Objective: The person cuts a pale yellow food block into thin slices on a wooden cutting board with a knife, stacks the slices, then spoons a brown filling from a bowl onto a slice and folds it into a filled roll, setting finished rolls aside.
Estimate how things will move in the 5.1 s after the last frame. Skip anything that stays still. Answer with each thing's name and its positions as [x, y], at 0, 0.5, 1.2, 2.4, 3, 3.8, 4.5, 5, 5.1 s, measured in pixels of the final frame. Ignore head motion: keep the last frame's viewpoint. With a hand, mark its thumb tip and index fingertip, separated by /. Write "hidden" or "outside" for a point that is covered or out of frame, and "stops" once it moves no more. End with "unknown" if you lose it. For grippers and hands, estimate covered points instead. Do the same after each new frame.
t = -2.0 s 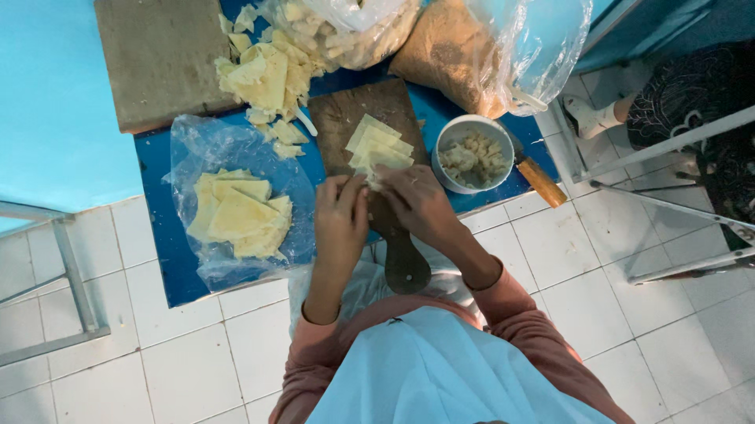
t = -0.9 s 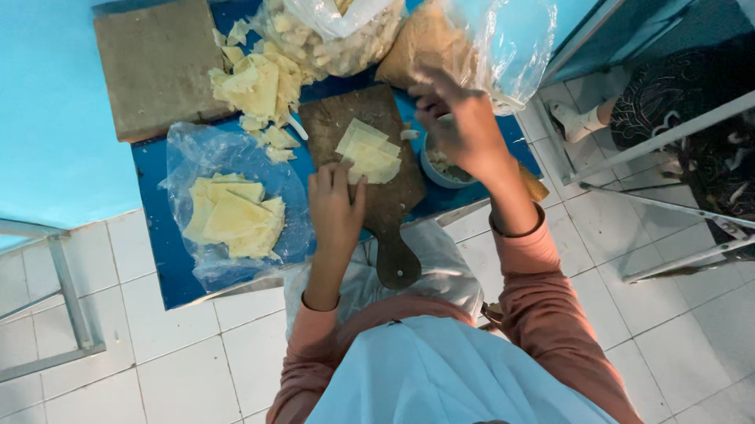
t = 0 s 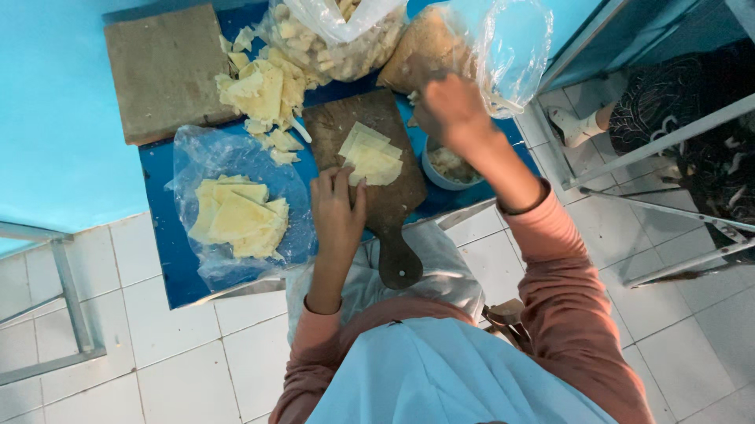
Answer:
pale yellow pastry wrapper: [376, 168] [376, 168] [377, 168] [365, 204] stops
white plastic spoon: hidden hidden [497, 103] [486, 148] [392, 199] [379, 200] [542, 91] [494, 98] [494, 98]
left hand: [362, 183]/[350, 168] [359, 180]/[350, 176] [368, 173]/[350, 144] [350, 208]/[335, 185] [355, 210]/[337, 185] [348, 212]/[340, 200] [351, 215]/[354, 205] [357, 218]/[358, 206] [357, 219]/[358, 207]
right hand: [427, 107]/[420, 57] [440, 15]/outside [499, 104]/[514, 80] [529, 143]/[540, 132] [429, 194]/[434, 184] [424, 205]/[425, 201] [578, 103]/[600, 85] [389, 213]/[387, 178] [390, 211]/[390, 177]

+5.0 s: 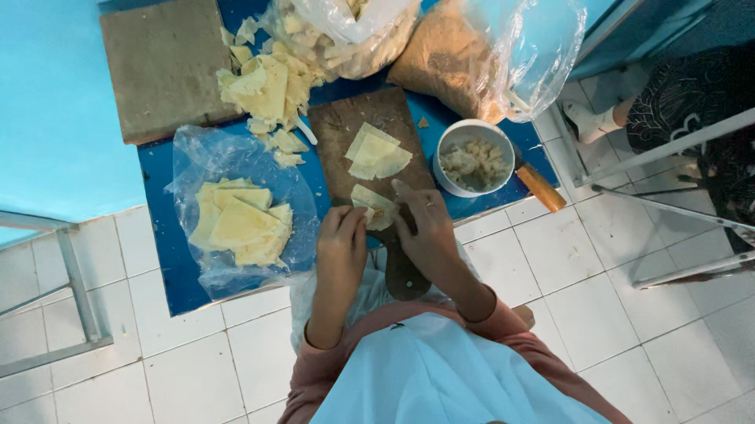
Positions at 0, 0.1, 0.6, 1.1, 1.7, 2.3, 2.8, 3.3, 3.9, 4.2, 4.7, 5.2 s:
pale yellow pastry wrapper: [374, 206] [373, 207] [367, 201] [364, 199] [364, 196] [362, 198] [362, 193] [359, 196] [352, 192] [351, 184] [387, 192] hidden
left hand: [363, 221]/[364, 210] [363, 223]/[365, 211] [368, 219]/[364, 209] [366, 226]/[366, 214] [361, 217]/[364, 209] [367, 218]/[364, 209] [358, 207]/[361, 199] [356, 207]/[352, 201] [349, 198]/[345, 188] [346, 187]/[340, 176] [380, 200]/[360, 177] [364, 171]/[344, 160]
right hand: [396, 216]/[395, 182] [397, 214]/[399, 179] [385, 219]/[385, 190] [387, 233]/[376, 200] [381, 211]/[369, 184] [376, 213]/[364, 187] [376, 197]/[358, 177] [379, 202]/[355, 182] [375, 200]/[349, 175] [372, 187]/[343, 163] [402, 199]/[382, 147] [505, 55]/[520, 15]

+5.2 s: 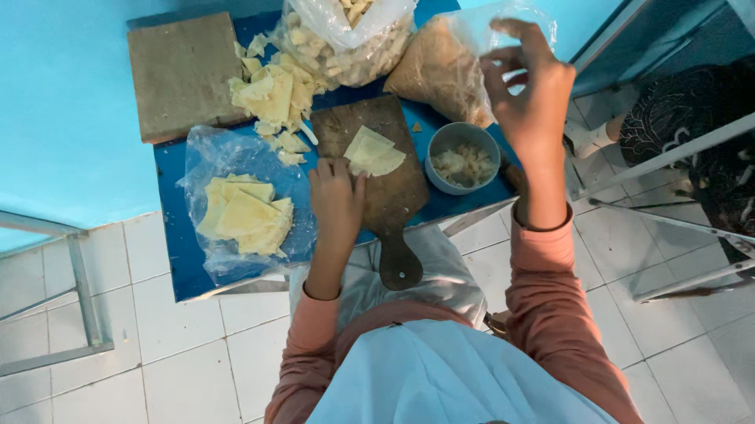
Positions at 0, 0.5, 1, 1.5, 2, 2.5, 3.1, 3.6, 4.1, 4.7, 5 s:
pale yellow pastry wrapper: [379, 158] [379, 158] [376, 166] [366, 192] [377, 184] [362, 196] [399, 178] [382, 211] [397, 186] [377, 198] [372, 201]
white plastic spoon: hidden hidden hidden [491, 92] [525, 90] [469, 158] [454, 178] [428, 197] [448, 191] [412, 199] [402, 201]
left hand: [362, 174]/[344, 163] [368, 163]/[349, 148] [360, 170]/[350, 157] [352, 201]/[339, 190] [375, 185]/[364, 178] [346, 201]/[334, 192] [393, 173]/[380, 165] [368, 200]/[357, 187] [388, 177]/[376, 170] [362, 204]/[360, 174] [357, 209]/[346, 177]
right hand: [488, 65]/[498, 28] [491, 109]/[495, 87] [502, 95]/[504, 70] [495, 91]/[504, 73] [550, 89]/[561, 80] [501, 158]/[516, 145] [483, 177]/[497, 167] [455, 196]/[467, 185] [478, 193]/[491, 183] [436, 197]/[445, 188] [426, 200]/[432, 193]

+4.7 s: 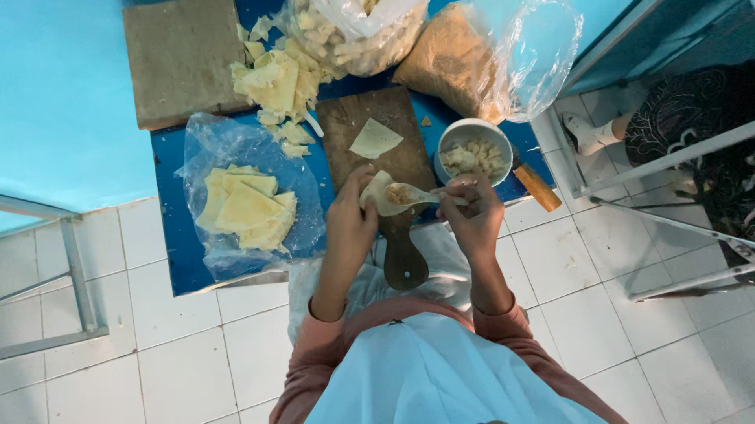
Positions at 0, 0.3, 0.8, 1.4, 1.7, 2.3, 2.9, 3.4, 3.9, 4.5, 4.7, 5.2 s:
white plastic spoon: [418, 196] [407, 197] [392, 200] [392, 200] [466, 162] [519, 102] stops
left hand: [367, 200]/[366, 169] [362, 205]/[352, 172] [354, 210]/[334, 176] [354, 208]/[330, 173] [357, 206]/[340, 175] [365, 200]/[357, 177] [373, 207]/[370, 191] [371, 208]/[371, 196] [368, 212]/[371, 203] [372, 222]/[374, 207] [375, 214]/[374, 204] [368, 201]/[370, 193]
right hand: [443, 195]/[453, 186] [433, 198]/[439, 190] [421, 207]/[424, 202] [422, 211]/[411, 204] [494, 178]/[510, 170] [474, 139]/[486, 117] [405, 202]/[408, 170] [390, 210]/[389, 178] [392, 218]/[386, 188] [384, 217]/[373, 191] [385, 211]/[377, 177] [388, 202]/[375, 169]

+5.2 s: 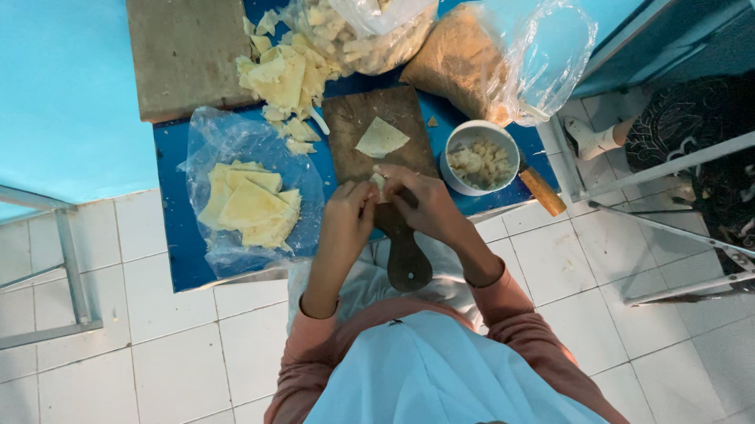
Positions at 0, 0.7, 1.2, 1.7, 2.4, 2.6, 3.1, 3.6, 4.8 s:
pale yellow pastry wrapper: [377, 185] [377, 183] [376, 189] [371, 181] [379, 178] [416, 174] hidden hidden hidden
pale yellow pastry wrapper: [381, 138] [381, 138] [381, 138] [381, 138] [381, 138] [381, 138] [381, 138] [388, 133] [388, 189]
left hand: [372, 200]/[374, 192] [376, 203]/[378, 195] [370, 192]/[373, 187] [367, 184]/[366, 180] [381, 188]/[365, 160] [381, 181]/[368, 157] [363, 149]/[343, 132] [370, 128]/[360, 116] [374, 197]/[368, 181]
right hand: [391, 201]/[380, 167] [387, 199]/[376, 165] [389, 197]/[375, 168] [393, 199]/[375, 168] [390, 187]/[385, 145] [434, 180]/[407, 132] [503, 85]/[517, 48] [522, 110]/[537, 86] [553, 90]/[555, 75]

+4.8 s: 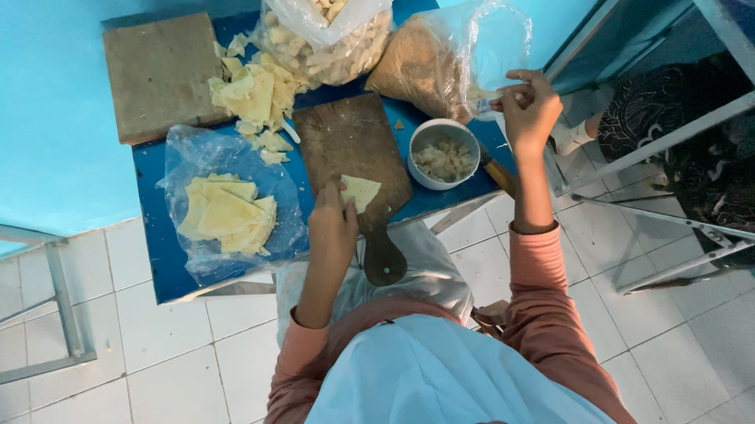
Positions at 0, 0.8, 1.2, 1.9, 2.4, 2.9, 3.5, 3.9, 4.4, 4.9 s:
pale yellow pastry wrapper: [359, 191] [369, 193] [366, 186] [376, 172] [366, 198] stops
white plastic spoon: [488, 98] [438, 170] [422, 189] [428, 190] [402, 194] [381, 200] [428, 164] [475, 99] stops
left hand: [350, 202]/[343, 187] [362, 184]/[365, 166] [358, 191]/[356, 181] [377, 177]/[377, 169] [356, 206]/[354, 195] [349, 208]/[347, 194] [351, 205]/[351, 196] [352, 207]/[355, 202] [364, 214]/[364, 205] [367, 214]/[366, 205]
right hand: [512, 89]/[512, 76] [480, 164]/[480, 153] [461, 184]/[462, 172] [470, 191]/[470, 183] [438, 193]/[436, 185] [425, 209]/[417, 205] [470, 182]/[489, 169] [510, 101]/[527, 59] [395, 211]/[399, 178] [385, 210]/[394, 173]

